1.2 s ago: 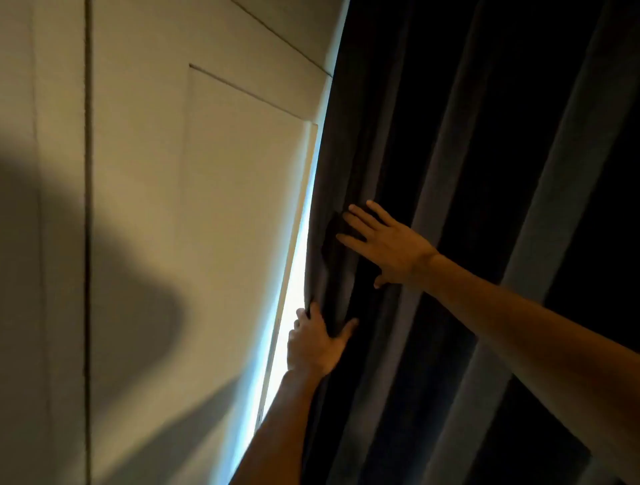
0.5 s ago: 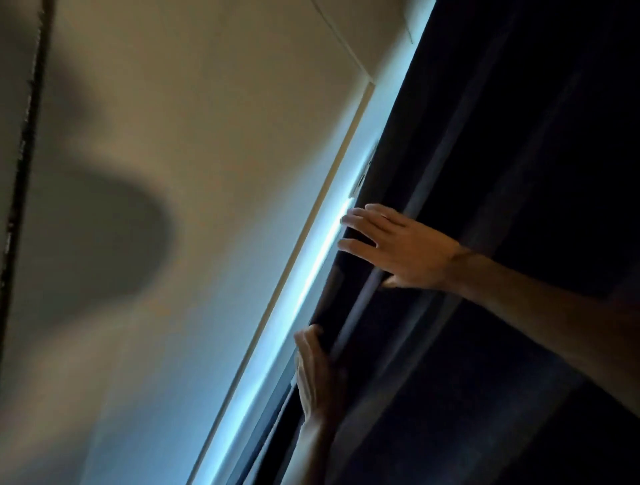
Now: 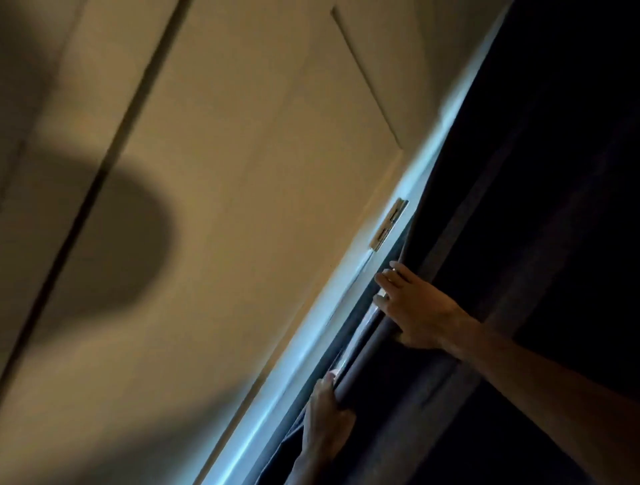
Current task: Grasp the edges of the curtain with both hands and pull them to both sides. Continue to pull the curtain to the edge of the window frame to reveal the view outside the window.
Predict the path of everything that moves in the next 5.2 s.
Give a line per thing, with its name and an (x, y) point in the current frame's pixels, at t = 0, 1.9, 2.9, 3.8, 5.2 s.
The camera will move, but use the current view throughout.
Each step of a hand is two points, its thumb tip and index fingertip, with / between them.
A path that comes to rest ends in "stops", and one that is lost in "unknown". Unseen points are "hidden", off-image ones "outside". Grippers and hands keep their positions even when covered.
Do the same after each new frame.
dark gray curtain: (510, 310) (611, 287) outside outside hidden
left hand: (345, 411)/(346, 383) (432, 397)/(426, 401) (405, 422)/(407, 469) outside unknown
right hand: (398, 332)/(381, 298) (411, 366)/(458, 343) (426, 367)/(454, 332) (476, 424)/(555, 397) outside

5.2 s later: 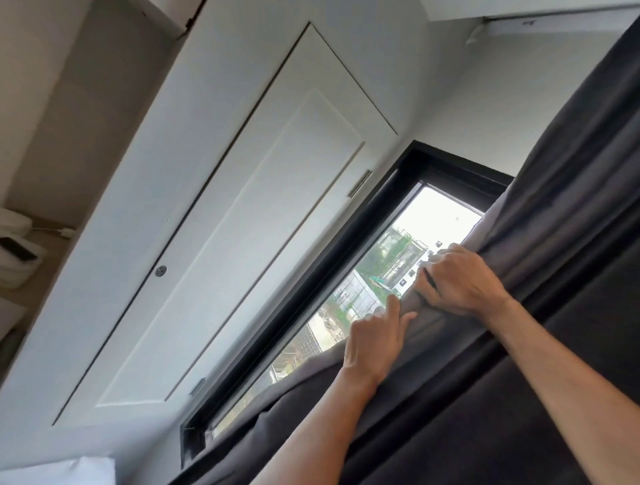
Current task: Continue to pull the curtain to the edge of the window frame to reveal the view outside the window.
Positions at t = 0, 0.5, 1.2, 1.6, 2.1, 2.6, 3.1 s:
dark gray curtain: (490, 380) (503, 396) (585, 436) outside hidden hidden hidden
left hand: (415, 311)/(391, 309) (410, 318)/(388, 321) (452, 350)/(437, 356) (536, 431)/(514, 435) outside unknown
right hand: (417, 265)/(440, 283) (423, 277)/(454, 283) (462, 305)/(494, 307) (554, 380)/(595, 386) outside unknown

